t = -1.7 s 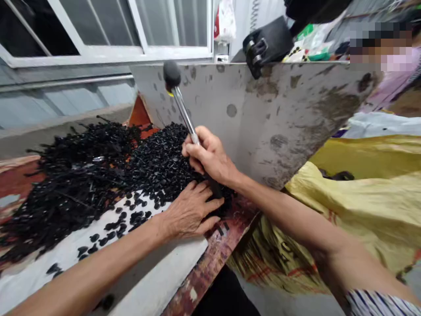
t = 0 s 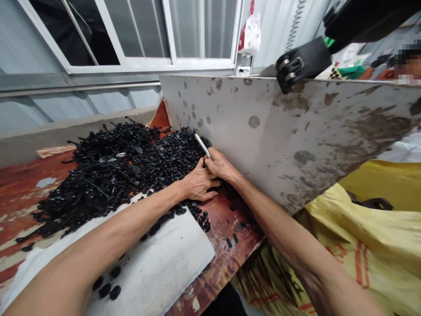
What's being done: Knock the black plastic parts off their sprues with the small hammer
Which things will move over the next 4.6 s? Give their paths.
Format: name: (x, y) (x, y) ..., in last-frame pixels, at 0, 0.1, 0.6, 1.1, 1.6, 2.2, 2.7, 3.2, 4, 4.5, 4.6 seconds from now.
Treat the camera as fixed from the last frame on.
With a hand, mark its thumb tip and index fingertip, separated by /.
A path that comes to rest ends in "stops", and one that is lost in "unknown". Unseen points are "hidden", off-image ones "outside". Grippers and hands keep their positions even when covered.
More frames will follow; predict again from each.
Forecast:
small hammer with yellow and black tips: (213, 154) (212, 153) (240, 175) (242, 216) (245, 204) (258, 229) (249, 226) (248, 226) (262, 231) (217, 200) (210, 207)
heap of small black plastic pegs: (176, 161) (177, 161) (185, 166) (186, 166) (187, 163) (181, 165) (187, 167) stops
left hand: (217, 193)/(218, 187) (218, 194)/(219, 189) (241, 215)/(243, 211) (216, 226)/(213, 217) (220, 204)/(221, 202) (232, 217)/(237, 193) (228, 207)/(237, 193) (224, 204)/(233, 192) (130, 205)/(141, 196) (80, 210)/(84, 213) (94, 200)/(92, 210)

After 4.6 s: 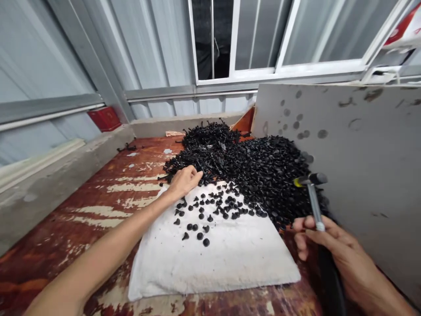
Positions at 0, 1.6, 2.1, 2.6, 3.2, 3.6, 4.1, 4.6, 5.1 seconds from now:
small hammer with yellow and black tips: (320, 227) (307, 238) (309, 239) (300, 243) (214, 226) (207, 244) (227, 245) (229, 250) (230, 253)
black plastic four-armed frame: hidden (198, 150) (175, 178) (161, 235) (180, 235) (176, 244) (169, 245) stops
left hand: (201, 172)/(197, 178) (201, 145)/(198, 150) (183, 166)/(183, 169) (183, 216)/(182, 220) (170, 212)/(170, 219) (183, 225)/(180, 232) (187, 229)/(176, 241) stops
right hand: (299, 227)/(307, 227) (291, 234)/(292, 239) (292, 236)/(296, 237) (276, 238)/(272, 233) (196, 225)/(204, 223) (187, 242)/(196, 243) (218, 243)/(220, 252) (221, 248)/(222, 248) (221, 250)/(215, 248)

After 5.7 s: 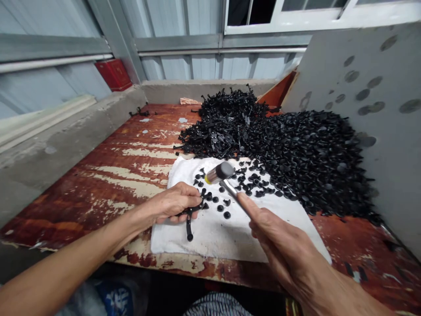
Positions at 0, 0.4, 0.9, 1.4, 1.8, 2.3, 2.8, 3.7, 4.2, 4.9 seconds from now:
small hammer with yellow and black tips: (250, 212) (248, 212) (247, 193) (241, 194) (227, 206) (264, 210) (269, 218) (263, 215) (263, 217) (264, 220)
black plastic four-armed frame: (189, 212) (189, 210) (190, 208) (211, 200) (210, 211) (202, 197) stops
left hand: (207, 203)/(197, 206) (204, 202)/(197, 206) (209, 203)/(199, 208) (205, 194)/(197, 190) (214, 205)/(207, 204) (208, 191)/(198, 193) (206, 193)/(200, 195) (204, 191)/(198, 192) stops
right hand: (257, 237)/(235, 196) (258, 236)/(233, 197) (239, 202)/(236, 206) (226, 193)/(232, 199) (212, 211)/(219, 215) (249, 205)/(252, 213) (254, 213)/(256, 219) (262, 225)/(247, 194) unknown

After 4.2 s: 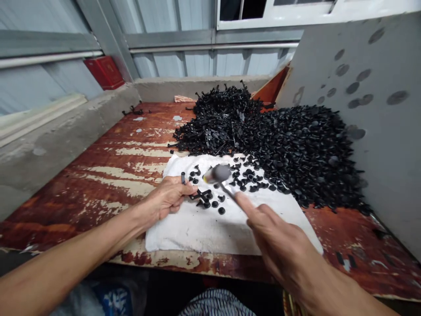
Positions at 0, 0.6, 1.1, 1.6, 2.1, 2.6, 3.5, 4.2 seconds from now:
small hammer with yellow and black tips: (254, 211) (255, 213) (253, 216) (251, 216) (249, 213) (257, 213) (271, 213) (271, 214)
black plastic four-armed frame: (197, 194) (198, 194) (197, 194) (197, 194) (197, 194) (198, 194) (197, 222) (204, 227)
left hand: (197, 187)/(190, 188) (198, 187)/(191, 188) (198, 188)/(193, 189) (198, 187)/(193, 189) (197, 187)/(192, 188) (198, 187)/(191, 188) (210, 206)/(196, 212) (217, 213)/(202, 221)

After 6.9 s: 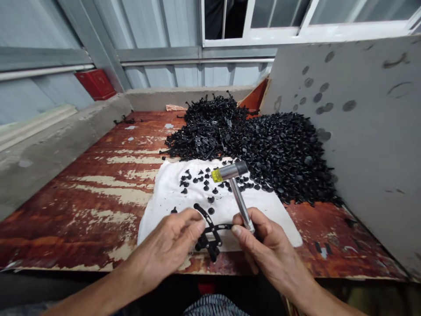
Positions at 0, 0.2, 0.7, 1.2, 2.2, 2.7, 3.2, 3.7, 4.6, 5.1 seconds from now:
small hammer with yellow and black tips: (250, 228) (239, 239) (260, 223) (260, 223) (259, 223) (260, 223) (258, 230) (267, 227) (266, 208) (265, 204)
black plastic four-armed frame: (210, 234) (205, 237) (197, 227) (198, 228) (197, 226) (196, 226) (196, 226) (198, 227) (115, 161) (94, 148)
left hand: (206, 218)/(201, 228) (216, 226)/(202, 240) (212, 220)/(202, 228) (213, 220)/(202, 229) (215, 219)/(202, 227) (216, 220)/(203, 229) (211, 219)/(197, 230) (209, 218)/(197, 232) (124, 154)/(120, 159) (169, 155)/(177, 151)
right hand: (230, 223)/(234, 233) (224, 234)/(226, 244) (254, 223)/(254, 234) (255, 223)/(253, 233) (255, 223)/(253, 234) (255, 223)/(254, 235) (257, 234)/(241, 209) (266, 248)/(243, 205) (263, 207)/(254, 195) unknown

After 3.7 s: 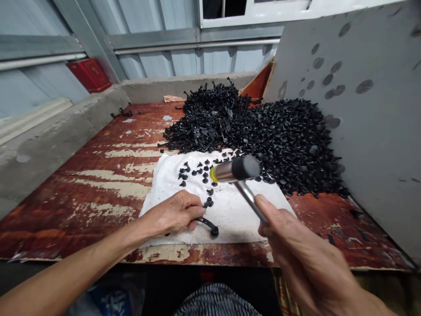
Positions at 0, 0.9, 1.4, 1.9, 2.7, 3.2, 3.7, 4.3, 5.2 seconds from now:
small hammer with yellow and black tips: (265, 219) (266, 199) (264, 196) (262, 193) (265, 192) (256, 194) (228, 202) (229, 215) (230, 226)
black plastic four-armed frame: (197, 219) (111, 155) (89, 143) stops
black plastic four-armed frame: hidden hidden hidden hidden (187, 138) (222, 188) (186, 205) (156, 205) (156, 212)
left hand: (207, 211)/(195, 224) (118, 148)/(115, 153) (166, 148)/(174, 144) (174, 140)/(179, 141) (192, 131)/(189, 127) (212, 175)/(205, 174) (192, 197)/(184, 199) (159, 204)/(151, 198) (161, 210)/(154, 205)
right hand: (265, 240)/(240, 197) (262, 199)/(254, 187) unknown

